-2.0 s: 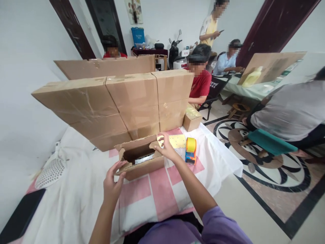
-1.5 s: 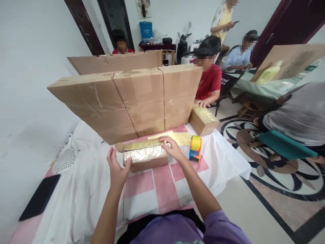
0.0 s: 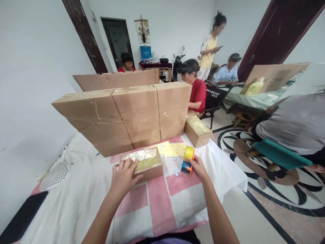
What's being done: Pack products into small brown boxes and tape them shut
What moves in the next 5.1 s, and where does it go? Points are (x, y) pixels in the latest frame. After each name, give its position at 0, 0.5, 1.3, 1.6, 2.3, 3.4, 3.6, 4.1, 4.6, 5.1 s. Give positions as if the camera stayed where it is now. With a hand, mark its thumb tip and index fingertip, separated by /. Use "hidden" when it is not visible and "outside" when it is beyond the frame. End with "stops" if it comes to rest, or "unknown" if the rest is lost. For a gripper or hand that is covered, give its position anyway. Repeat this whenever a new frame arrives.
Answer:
orange and blue tape dispenser with yellow roll: (188, 161) (177, 177) (183, 164) (181, 164) hidden (176, 160) (177, 163) (178, 169) (178, 175) (180, 176)
left hand: (139, 173)/(138, 161) (167, 188)/(168, 182) (173, 198)/(173, 205) (174, 201)/(174, 206) (175, 228)/(181, 227) (163, 187)/(156, 199) (165, 187)/(157, 200) (167, 192)/(159, 203) (168, 193)/(161, 204) (173, 196)/(164, 205)
right hand: (187, 157)/(186, 155) (182, 173)/(174, 172) (192, 158)/(185, 161) (191, 157)/(184, 161) unknown

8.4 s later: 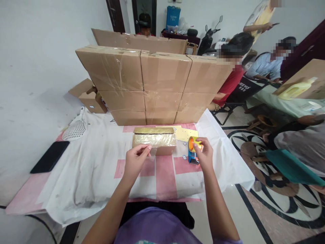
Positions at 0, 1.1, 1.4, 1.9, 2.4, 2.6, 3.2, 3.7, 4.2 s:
small round white sticker: (184, 157) (184, 157) (184, 157) (184, 156) (184, 156) (185, 156) (177, 145) (172, 138) (181, 139)
left hand: (150, 146)/(151, 149) (152, 147)/(152, 140) (151, 149)/(152, 142) (151, 148)/(152, 142) (151, 149)/(150, 143) (151, 149)/(150, 143) (150, 150)/(148, 142) (151, 150)/(148, 142) (147, 149)/(144, 141)
right hand: (195, 143)/(196, 141) (152, 130)/(154, 131) (158, 128)/(164, 121) (185, 155)/(183, 153) (187, 158)/(185, 158) (187, 158)/(185, 156) (175, 140)/(176, 139) (173, 137)/(174, 137) (178, 140)/(176, 140)

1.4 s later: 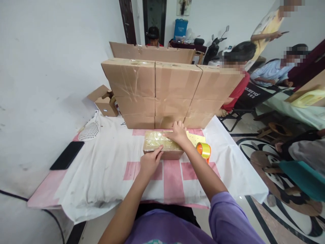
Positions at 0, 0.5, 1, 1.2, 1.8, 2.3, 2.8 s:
small round white sticker: (192, 163) (192, 163) (192, 162) (192, 162) (184, 151) (178, 143) (187, 145)
left hand: (160, 153)/(161, 147) (161, 153)/(161, 147) (160, 154)/(160, 147) (160, 154)/(159, 147) (159, 155)/(157, 147) (160, 154)/(157, 146) (156, 153)/(153, 145)
right hand: (167, 133)/(173, 127) (193, 162)/(191, 159) (195, 165)/(193, 164) (194, 165)/(193, 163) (183, 146)/(183, 145) (180, 143)/(181, 143) (186, 146)/(184, 146)

